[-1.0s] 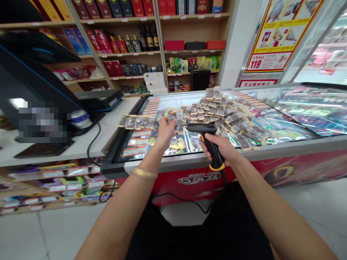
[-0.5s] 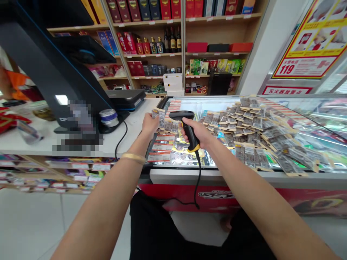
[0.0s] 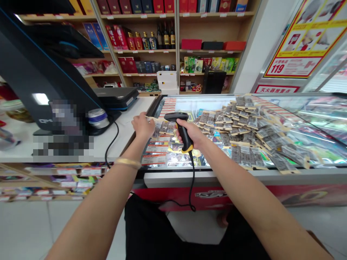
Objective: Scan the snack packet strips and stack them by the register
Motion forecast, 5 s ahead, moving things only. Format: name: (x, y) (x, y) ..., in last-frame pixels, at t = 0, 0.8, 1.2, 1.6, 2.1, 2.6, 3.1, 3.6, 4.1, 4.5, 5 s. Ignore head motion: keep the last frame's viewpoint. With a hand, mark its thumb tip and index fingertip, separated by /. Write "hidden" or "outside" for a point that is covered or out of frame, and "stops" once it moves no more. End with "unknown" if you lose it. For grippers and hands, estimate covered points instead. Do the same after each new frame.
black and yellow barcode scanner: (182, 129) (295, 173) (299, 182) (299, 185) (290, 180) (226, 144) (180, 130) (197, 131) (307, 169) (299, 179) (299, 179)
clear snack packet strip with tan edges: (153, 121) (160, 126) (160, 126) (160, 126) (160, 126) hidden hidden hidden hidden hidden hidden
clear snack packet strip with tan edges: (236, 154) (236, 154) (241, 148) (238, 138) (237, 136) (172, 116) (147, 122) (151, 121) (156, 120) stops
clear snack packet strip with tan edges: (246, 155) (246, 155) (246, 155) (246, 155) (246, 155) (246, 155) (246, 155) (246, 155) (246, 155) (252, 152) (253, 150)
left hand: (152, 120)/(147, 115) (247, 150)/(229, 147) (240, 147)/(233, 146) (238, 137)/(231, 137) (234, 136)/(228, 137) (169, 116)/(166, 115) (144, 117)/(140, 116) (162, 110)/(159, 105) (250, 150)/(241, 139) (252, 151)/(245, 142) (260, 152)/(251, 145)
right hand: (176, 119)/(176, 128) (295, 162)/(277, 165) (298, 172)/(280, 174) (293, 176)/(277, 177) (287, 171)/(270, 173) (218, 133)/(216, 141) (174, 121)/(173, 128) (191, 121)/(189, 129) (307, 157)/(288, 160) (295, 167)/(280, 171) (295, 167)/(283, 171)

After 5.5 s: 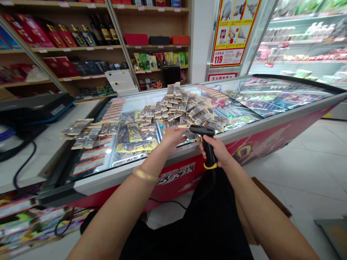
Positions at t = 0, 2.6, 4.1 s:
black and yellow barcode scanner: (207, 143) (112, 131) (159, 118)
clear snack packet strip with tan edges: (187, 133) (81, 132) (75, 129)
left hand: (191, 131)/(189, 131) (63, 128)/(64, 128) (134, 113)/(134, 114)
right hand: (201, 135)/(200, 142) (106, 123)/(103, 130) (150, 112)/(156, 119)

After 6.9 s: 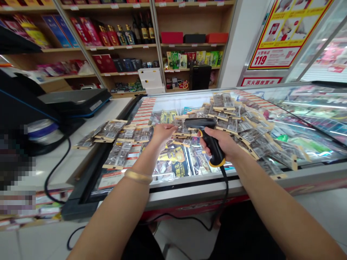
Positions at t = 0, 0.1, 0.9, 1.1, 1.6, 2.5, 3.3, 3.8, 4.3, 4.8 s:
black and yellow barcode scanner: (209, 138) (209, 138) (209, 140) (208, 140) (172, 134) (186, 130) (203, 135) (203, 135) (203, 135) (188, 134)
clear snack packet strip with tan edges: hidden hidden (174, 116) (175, 117) (139, 114) (118, 129) stops
clear snack packet strip with tan edges: hidden hidden hidden hidden hidden hidden (175, 122) (176, 111) (179, 109) (152, 112)
right hand: (201, 128)/(200, 136) (201, 128)/(200, 136) (200, 130)/(200, 138) (200, 130)/(199, 138) (162, 124)/(164, 134) (177, 119)/(177, 128) (196, 125)/(194, 133) (196, 125)/(194, 133) (197, 123)/(194, 133) (180, 122)/(179, 132)

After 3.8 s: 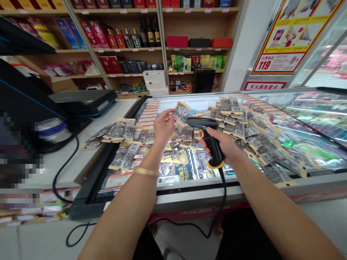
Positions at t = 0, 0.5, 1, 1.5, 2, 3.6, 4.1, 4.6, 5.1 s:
black and yellow barcode scanner: (210, 139) (211, 138) (196, 137) (172, 144) (186, 137) (216, 142) (213, 144) (179, 149) (169, 155)
clear snack packet strip with tan edges: (182, 113) (184, 111) (158, 114) (143, 134) (150, 128) (143, 132) stops
clear snack packet strip with tan edges: hidden hidden hidden hidden hidden (178, 119) (177, 121) (104, 157) (107, 159)
left hand: (175, 117)/(175, 112) (177, 117)/(180, 112) (148, 119)/(152, 113) (142, 138)/(142, 135) (148, 130)/(150, 128) (174, 124)/(175, 127) (173, 125)/(174, 128) (97, 159)/(97, 153) (100, 162)/(103, 161)
right hand: (204, 128)/(201, 136) (205, 126)/(202, 136) (188, 125)/(186, 134) (164, 134)/(162, 142) (179, 125)/(177, 135) (210, 132)/(207, 140) (209, 134)/(206, 142) (170, 140)/(171, 147) (159, 145)/(161, 152)

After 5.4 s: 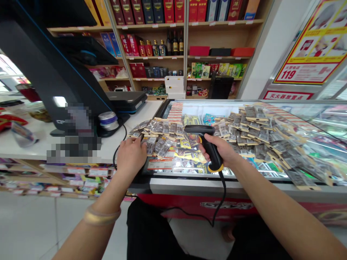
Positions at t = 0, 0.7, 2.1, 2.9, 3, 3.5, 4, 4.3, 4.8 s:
black and yellow barcode scanner: (208, 144) (251, 141) (244, 145) (214, 152) (214, 152) (249, 135) (244, 140) (243, 141) (241, 143)
clear snack packet strip with tan edges: hidden (212, 132) (206, 128) (181, 150) stops
clear snack packet strip with tan edges: hidden hidden hidden hidden hidden hidden (207, 132) (204, 125) (203, 123)
left hand: (145, 143)/(142, 140) (210, 132)/(201, 133) (199, 128)/(197, 132) (174, 150)/(173, 148) (176, 147)/(174, 145) (212, 133)/(205, 133) (205, 135)/(203, 137) (201, 127)/(200, 129) (200, 125)/(200, 126)
right hand: (203, 135)/(201, 142) (246, 131)/(239, 138) (241, 136)/(233, 143) (206, 143)/(204, 151) (207, 142)/(206, 150) (243, 124)/(238, 133) (237, 129)/(234, 137) (237, 130)/(233, 138) (235, 131)/(232, 140)

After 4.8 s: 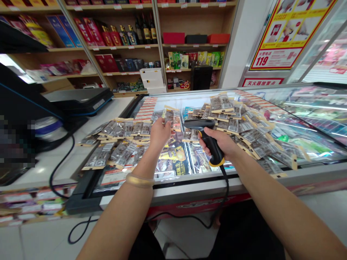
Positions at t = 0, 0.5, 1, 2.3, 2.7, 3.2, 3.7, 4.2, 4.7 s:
black and yellow barcode scanner: (209, 139) (189, 131) (169, 134) (216, 139) (214, 140) (212, 141) (212, 142) (183, 144) (163, 157)
clear snack packet strip with tan edges: (172, 120) (149, 116) (131, 128) (143, 127) (143, 127) (143, 127) (143, 127) hidden hidden
clear snack packet strip with tan edges: hidden hidden hidden (190, 132) (178, 126) (177, 120) (177, 120) (134, 137) (132, 151)
left hand: (169, 122)/(170, 123) (144, 119)/(147, 123) (130, 129)/(129, 126) (192, 134)/(183, 135) (172, 124)/(170, 127) (169, 119)/(168, 123) (169, 119)/(168, 123) (125, 139)/(124, 131) (126, 159)/(122, 148)
right hand: (201, 128)/(200, 137) (179, 120)/(180, 130) (162, 124)/(159, 134) (209, 127)/(206, 136) (207, 128)/(204, 137) (205, 131)/(203, 140) (205, 131)/(204, 141) (174, 133)/(173, 142) (152, 147)/(154, 157)

